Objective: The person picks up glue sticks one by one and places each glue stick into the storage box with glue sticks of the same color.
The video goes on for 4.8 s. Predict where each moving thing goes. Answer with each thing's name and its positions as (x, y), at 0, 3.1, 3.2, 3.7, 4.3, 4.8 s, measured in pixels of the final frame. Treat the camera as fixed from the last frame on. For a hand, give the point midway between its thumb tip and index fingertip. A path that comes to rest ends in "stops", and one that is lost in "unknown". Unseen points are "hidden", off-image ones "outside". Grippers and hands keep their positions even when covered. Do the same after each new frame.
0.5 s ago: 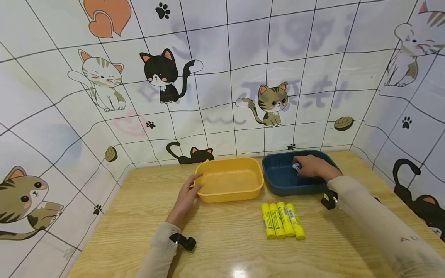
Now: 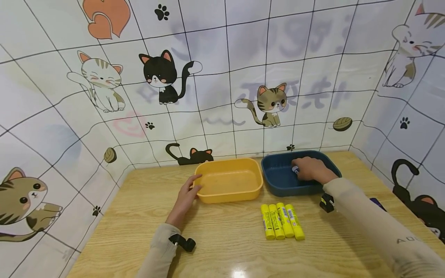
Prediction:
dark blue glue stick: (378, 204) (360, 216) (358, 216) (343, 215) (337, 216) (332, 212)
right hand: (299, 170) (351, 206) (349, 206) (335, 209) (328, 210) (324, 208)

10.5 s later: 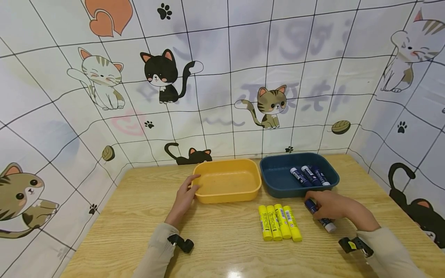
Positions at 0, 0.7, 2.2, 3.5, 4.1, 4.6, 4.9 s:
dark blue glue stick: (320, 215) (320, 216) (317, 213) (302, 211) (294, 211) (276, 202) (263, 194)
right hand: (311, 211) (311, 211) (307, 208) (293, 207) (285, 207) (266, 198) (256, 190)

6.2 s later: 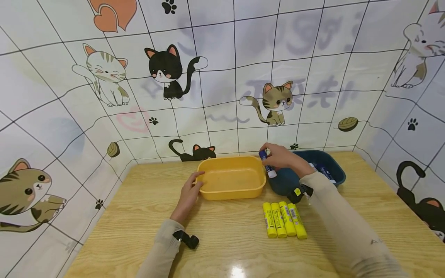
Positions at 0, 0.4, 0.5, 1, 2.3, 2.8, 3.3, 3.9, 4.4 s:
dark blue glue stick: (268, 164) (286, 168) (291, 172) (295, 175) stops
right hand: (264, 157) (282, 163) (285, 165) (290, 167) (293, 199) (293, 208) (292, 209) stops

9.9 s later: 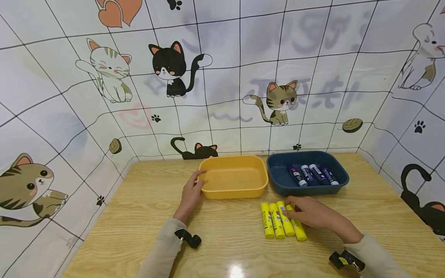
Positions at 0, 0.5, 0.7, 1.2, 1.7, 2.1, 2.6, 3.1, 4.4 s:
yellow glue stick: (296, 222) (297, 223) (296, 223) (297, 224) (298, 223) (301, 220) (300, 211) (293, 202) (260, 163)
right hand: (286, 211) (285, 212) (286, 212) (291, 213) (294, 212) (295, 208) (293, 199) (288, 190) (258, 155)

